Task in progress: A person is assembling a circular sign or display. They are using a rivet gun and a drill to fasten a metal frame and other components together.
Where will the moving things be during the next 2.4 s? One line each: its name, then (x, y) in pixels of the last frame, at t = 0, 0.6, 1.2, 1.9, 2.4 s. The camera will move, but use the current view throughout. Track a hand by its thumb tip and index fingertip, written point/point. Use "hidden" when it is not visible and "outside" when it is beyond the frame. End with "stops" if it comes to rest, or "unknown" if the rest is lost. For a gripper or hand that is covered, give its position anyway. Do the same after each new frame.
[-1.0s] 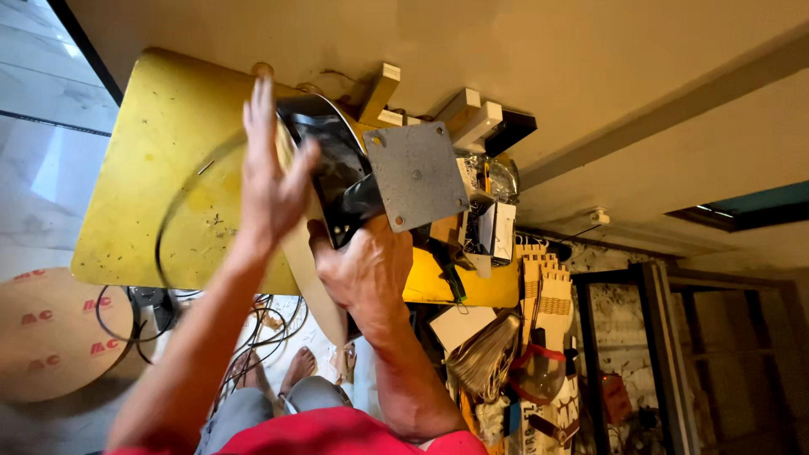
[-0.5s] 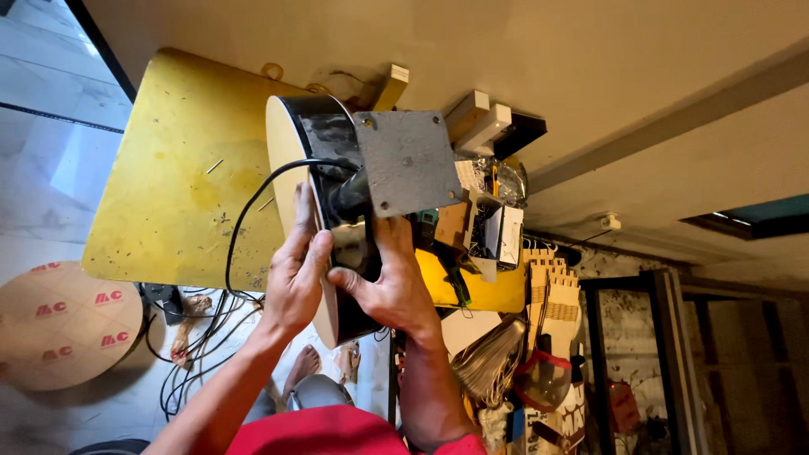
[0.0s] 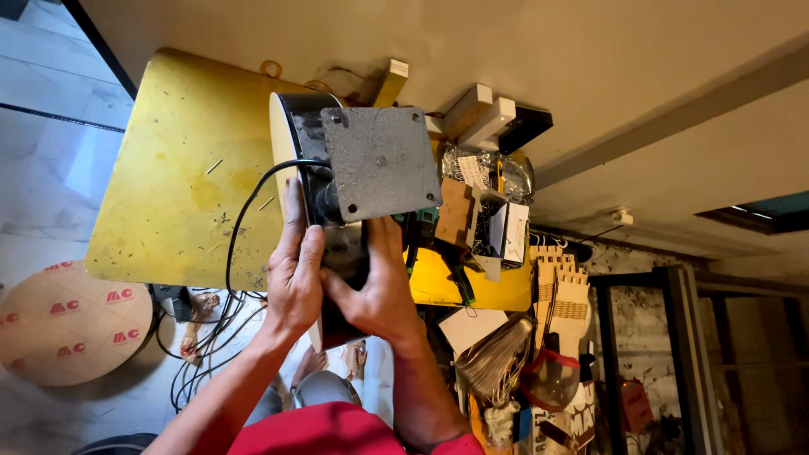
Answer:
round black sign with cream face, metal mounting bracket and cord: (331, 212) (330, 197) (324, 189) (314, 192) (321, 196)
left hand: (315, 229)/(294, 180) (338, 226)/(295, 170) (332, 205)/(285, 159) (339, 210)/(287, 164) (339, 215)/(286, 167)
right hand: (322, 277)/(362, 201) (357, 237)/(369, 206) (367, 210)/(373, 174) (328, 165)/(326, 140) (372, 199)/(382, 162)

